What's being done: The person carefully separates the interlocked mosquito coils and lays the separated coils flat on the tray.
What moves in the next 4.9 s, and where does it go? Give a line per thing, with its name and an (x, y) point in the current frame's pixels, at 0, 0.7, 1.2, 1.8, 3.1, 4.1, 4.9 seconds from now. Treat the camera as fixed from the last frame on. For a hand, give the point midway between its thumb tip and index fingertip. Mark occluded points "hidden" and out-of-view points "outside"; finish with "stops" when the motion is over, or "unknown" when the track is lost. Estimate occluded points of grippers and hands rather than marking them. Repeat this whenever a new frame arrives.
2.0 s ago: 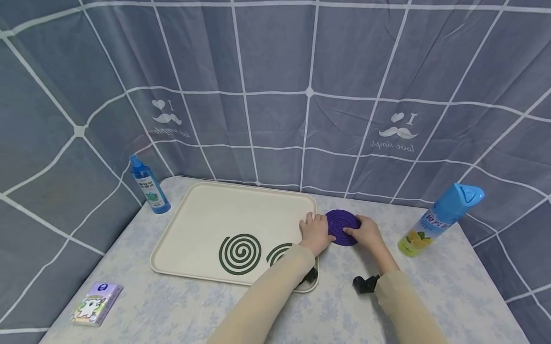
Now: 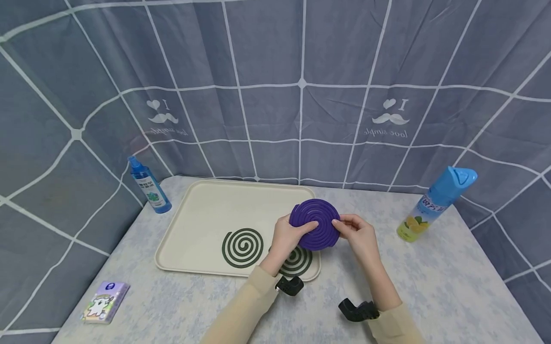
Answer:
purple spiral mosquito coil: (315, 225) (314, 234) (312, 235) (307, 232) (306, 238) (302, 234) (307, 245)
purple spiral mosquito coil: (317, 225) (316, 235) (314, 235) (310, 232) (309, 238) (305, 234) (310, 243)
left hand: (311, 218) (311, 230) (309, 227) (306, 224) (306, 232) (301, 225) (307, 234)
right hand: (332, 220) (329, 228) (327, 227) (323, 231) (321, 234) (317, 234) (315, 230)

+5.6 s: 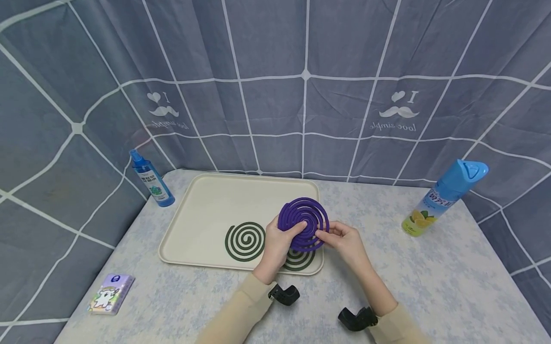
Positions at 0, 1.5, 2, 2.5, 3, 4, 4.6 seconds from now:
purple spiral mosquito coil: (300, 225) (300, 240) (299, 247) (298, 241) (299, 243) (297, 234) (292, 226)
purple spiral mosquito coil: (307, 225) (307, 235) (305, 242) (305, 237) (305, 241) (307, 235) (316, 224)
left hand: (298, 215) (292, 217) (298, 225) (289, 217) (292, 221) (282, 214) (273, 212)

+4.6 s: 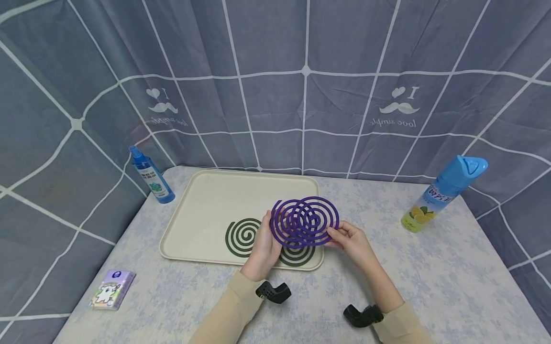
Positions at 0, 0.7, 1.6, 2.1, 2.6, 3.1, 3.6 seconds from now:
purple spiral mosquito coil: (293, 223) (286, 221) (267, 199) (264, 202) (266, 202) (267, 202) (262, 200)
purple spiral mosquito coil: (316, 221) (325, 220) (319, 208) stops
left hand: (274, 208) (266, 205) (247, 189) (244, 189) (257, 197) (262, 204) (256, 204)
right hand: (324, 230) (335, 216) (329, 204) (328, 202) stops

